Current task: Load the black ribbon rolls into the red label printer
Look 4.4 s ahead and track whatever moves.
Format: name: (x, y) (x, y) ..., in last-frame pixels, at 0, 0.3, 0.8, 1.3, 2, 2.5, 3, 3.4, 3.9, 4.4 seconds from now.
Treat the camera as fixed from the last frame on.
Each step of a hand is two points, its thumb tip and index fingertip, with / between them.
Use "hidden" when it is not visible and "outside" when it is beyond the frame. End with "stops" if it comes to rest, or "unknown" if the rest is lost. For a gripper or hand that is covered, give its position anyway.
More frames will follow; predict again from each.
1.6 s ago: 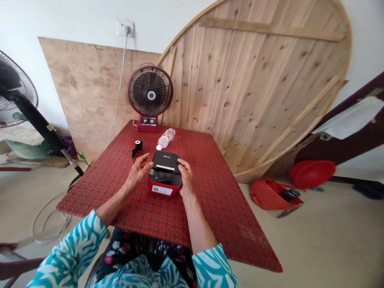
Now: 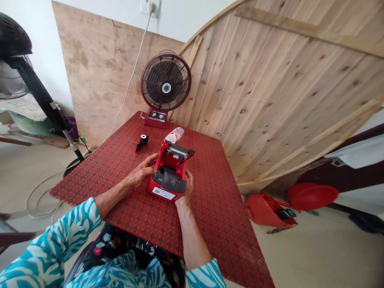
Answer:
black ribbon roll: (143, 140) (143, 140) (143, 140) (143, 140) hidden hidden (142, 139) (143, 139) (149, 142) (169, 161)
left hand: (155, 172)/(161, 154) (155, 172)/(161, 155) (170, 166)/(178, 169) (169, 171)/(170, 172) (152, 134)/(153, 128) (157, 140)/(156, 138) (142, 138)/(144, 132) (145, 140)/(145, 137) (151, 147)/(151, 144) (171, 167)/(175, 164)

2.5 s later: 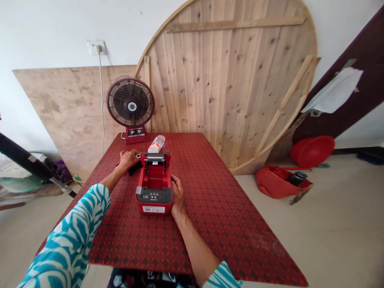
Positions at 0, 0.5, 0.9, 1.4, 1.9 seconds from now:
black ribbon roll: hidden (127, 161) (127, 162) (127, 165) (155, 175)
left hand: (140, 158)/(140, 156) (125, 161)/(127, 155) (128, 163)/(128, 159) (127, 170)/(130, 166) (156, 182)/(160, 177)

